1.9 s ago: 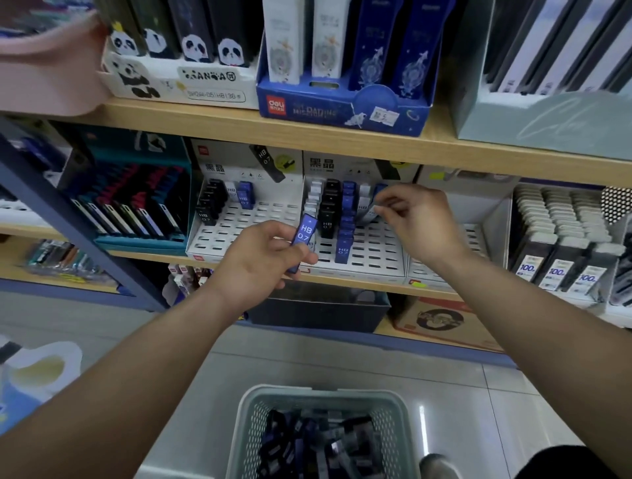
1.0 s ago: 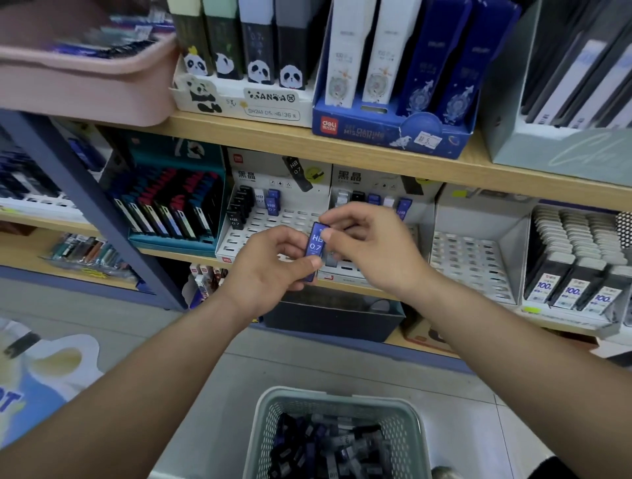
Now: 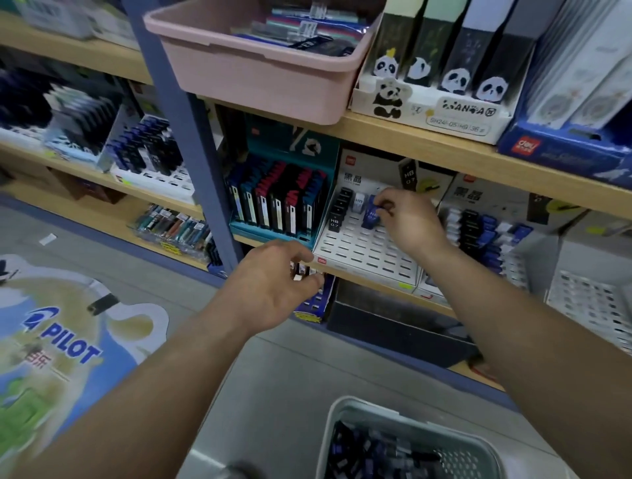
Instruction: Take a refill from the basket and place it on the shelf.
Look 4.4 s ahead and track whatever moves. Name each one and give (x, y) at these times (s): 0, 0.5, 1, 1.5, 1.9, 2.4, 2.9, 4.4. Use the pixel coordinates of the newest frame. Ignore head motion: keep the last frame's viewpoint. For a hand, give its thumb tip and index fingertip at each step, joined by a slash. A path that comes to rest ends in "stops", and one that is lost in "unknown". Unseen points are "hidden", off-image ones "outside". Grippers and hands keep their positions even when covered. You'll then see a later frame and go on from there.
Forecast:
bunch of refill cases: hidden hidden hidden hidden (374, 471) (370, 451) (367, 449) (370, 471)
left hand: (322, 272)/(313, 252) (349, 335)/(341, 313) outside/(366, 464) outside/(368, 444) outside/(353, 431) (385, 473)/(355, 435) (381, 462)/(361, 438) outside/(388, 463)
right hand: (382, 210)/(375, 203) (398, 283)/(395, 262) outside/(443, 470) outside/(417, 456) outside/(409, 453) outside/(406, 455) (388, 469)/(393, 452) outside/(381, 472)

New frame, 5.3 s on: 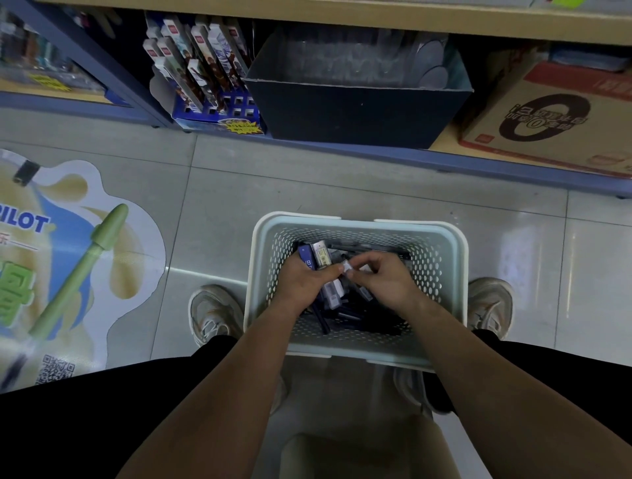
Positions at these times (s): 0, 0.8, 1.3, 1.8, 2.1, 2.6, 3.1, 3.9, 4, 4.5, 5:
bunch of refill cases: (320, 269) (309, 267) (306, 258) (302, 263) (297, 262) (305, 245) (358, 172) outside outside outside outside
white-capped refill case with yellow label: (322, 256) (320, 259) (318, 251) (336, 247) (350, 243) (387, 224) outside outside outside outside outside
left hand: (341, 269)/(332, 262) (329, 252)/(325, 260) (329, 243)/(325, 250) (328, 250)/(326, 254) (321, 247)/(314, 244) (352, 236)/(326, 223) (475, 159)/(409, 118) outside outside outside outside
right hand: (347, 272)/(346, 266) (324, 285)/(329, 288) (322, 297)/(329, 287) (348, 269)/(352, 273) (372, 247)/(370, 239) (404, 240)/(416, 229) outside outside outside outside outside

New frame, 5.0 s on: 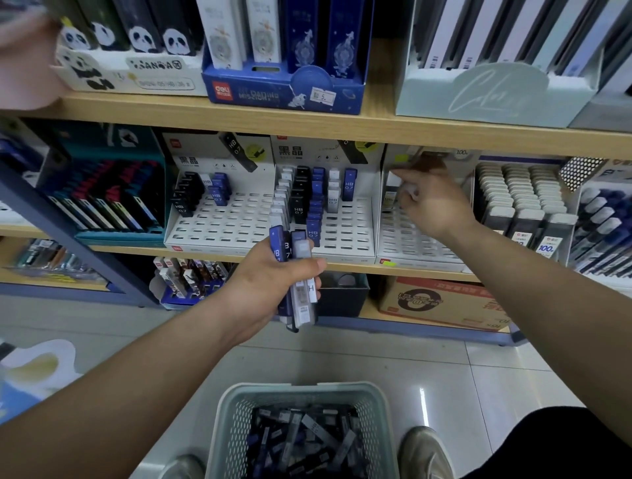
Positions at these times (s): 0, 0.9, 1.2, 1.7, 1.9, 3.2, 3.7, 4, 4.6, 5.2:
bunch of refill cases: (295, 277) (245, 279) (237, 280) (190, 285) (125, 283) (49, 260) (82, 251) (157, 250) (214, 246) (199, 240)
clear refill case with white cap: hidden (265, 280) (272, 262) (260, 233) (219, 209) (202, 186) stops
clear refill case with white cap: hidden hidden hidden hidden hidden hidden (105, 286) (190, 290) (240, 269) (232, 264)
left hand: (324, 261)/(319, 247) (268, 248)/(269, 245) (264, 254)/(266, 255) (219, 271)/(210, 262) (161, 270)/(154, 261) (90, 263)/(71, 245) (117, 228)/(100, 218) (195, 232)/(180, 234) (223, 215)/(224, 220) (212, 211)/(213, 218)
right hand: (404, 192)/(394, 169) (270, 286)/(276, 286) (288, 265)/(292, 259) (278, 218)/(278, 206) (228, 197)/(226, 186) (198, 183)/(196, 180) (81, 315)/(117, 289) (176, 305)/(165, 308) (229, 291)/(211, 286) (223, 283)/(226, 274)

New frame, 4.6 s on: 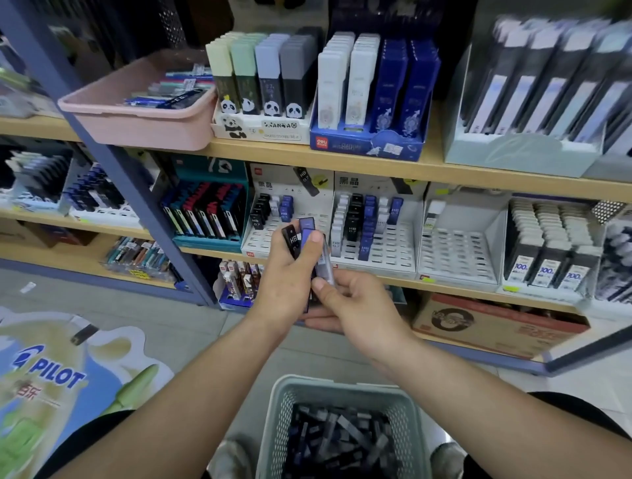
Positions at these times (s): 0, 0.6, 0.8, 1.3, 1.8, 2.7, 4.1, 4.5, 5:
bunch of refill cases: (306, 249) (293, 244) (291, 245) (288, 243) (275, 245) (199, 240) (276, 252) (323, 258) (326, 251)
clear refill case with white cap: (324, 267) (316, 263) (318, 259) (327, 249) (330, 244) (270, 209) stops
blue HB 0.5 refill case: hidden (296, 236) (296, 237) (298, 237) (284, 250) (207, 243) (285, 255) (335, 268) (344, 256)
blue lead refill case: hidden hidden hidden hidden (276, 232) (202, 230) (284, 241) (333, 248) (334, 242)
black HB 0.7 refill case: hidden hidden hidden hidden hidden (186, 233) (267, 242) (319, 247) (322, 240)
left hand: (317, 227)/(313, 231) (307, 224)/(302, 229) (308, 227)/(300, 230) (312, 233)/(296, 230) (299, 250)/(281, 225) (223, 243)/(205, 223) (302, 261)/(294, 245) (356, 281)/(343, 253) (355, 278)/(343, 249)
right hand: (315, 282)/(302, 277) (310, 277)/(311, 271) (318, 270)/(312, 269) (328, 260)/(315, 259) (336, 243)/(344, 228) (273, 203)/(271, 201) (297, 247)/(296, 256) (343, 255)/(345, 261) (360, 236)/(359, 243)

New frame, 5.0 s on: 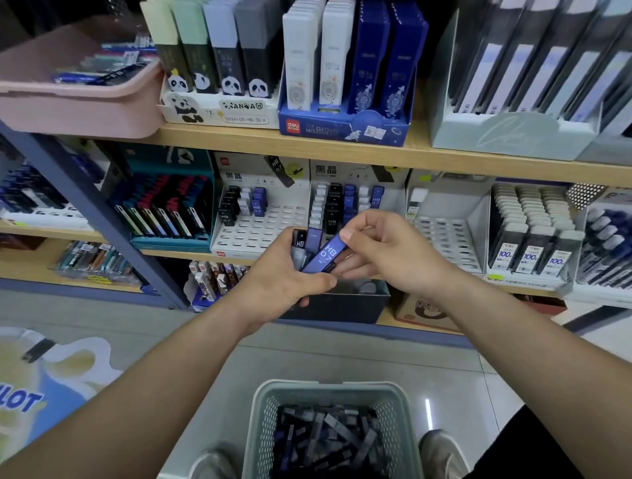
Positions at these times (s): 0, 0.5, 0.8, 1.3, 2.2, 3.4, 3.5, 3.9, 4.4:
bunch of refill cases: (304, 251) (300, 256) (296, 252) (303, 246) (307, 247) (292, 238) (291, 240) (238, 247) (161, 261)
blue HB 0.5 refill case: (325, 256) (367, 226) (397, 209) (382, 210) (375, 205) stops
black HB 0.7 refill case: hidden (309, 266) (305, 260) (310, 254) (315, 257) (330, 261) (329, 265) (292, 241) (224, 221)
blue lead refill case: (313, 240) (304, 247) (301, 243) (306, 236) (313, 239) (300, 232) (299, 235) (242, 244) (162, 256)
black HB 0.7 refill case: (299, 239) (293, 245) (288, 241) (294, 235) (299, 236) (284, 228) (284, 231) (230, 241) hidden
left hand: (337, 280)/(323, 248) (327, 269)/(316, 252) (321, 262)/(312, 249) (327, 254)/(314, 240) (332, 258)/(321, 241) (315, 244)/(306, 238) (315, 246)/(304, 242) (256, 253)/(249, 248) (177, 265)/(170, 258)
right hand: (341, 233)/(340, 241) (395, 205)/(391, 202) (410, 197)/(409, 191) (386, 210)/(383, 204) (341, 230)/(336, 234) (330, 276)/(321, 229) (324, 271)/(315, 233) (298, 226)/(303, 218) (231, 214)/(233, 209)

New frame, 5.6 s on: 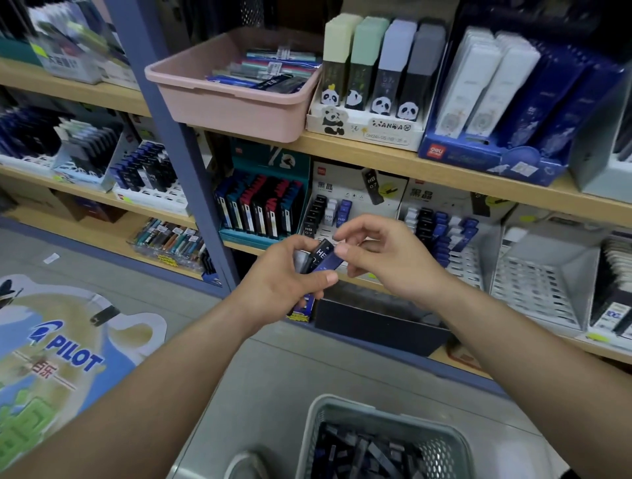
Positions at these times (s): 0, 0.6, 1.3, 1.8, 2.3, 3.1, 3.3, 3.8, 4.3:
bunch of refill cases: (314, 261) (312, 249) (273, 261) (273, 256) (297, 263) (267, 280) (268, 280) (267, 279) (286, 288)
blue lead refill case: (329, 264) (332, 263) (341, 214) (340, 217) (336, 211) stops
black HB 0.7 refill case: (319, 255) (317, 243) (278, 255) (280, 248) (310, 258) (310, 229) (306, 231) stops
clear refill case with white cap: hidden hidden hidden (266, 257) (294, 262) (276, 268) (272, 269) (275, 267) (316, 257)
left hand: (337, 272)/(325, 247) (334, 259)/(317, 235) (288, 262)/(288, 251) (291, 258)/(289, 245) (321, 266)/(317, 251) (281, 277)/(287, 267) (281, 277)/(291, 263) (284, 273)/(289, 250) (310, 265)/(316, 244)
right hand: (337, 247)/(333, 240) (342, 270)/(345, 256) (345, 209)/(347, 203) (344, 221)/(342, 217) (317, 248)/(316, 240) (320, 227)/(316, 222) (314, 225)/(310, 217) (309, 224)/(301, 220) (330, 238)/(321, 237)

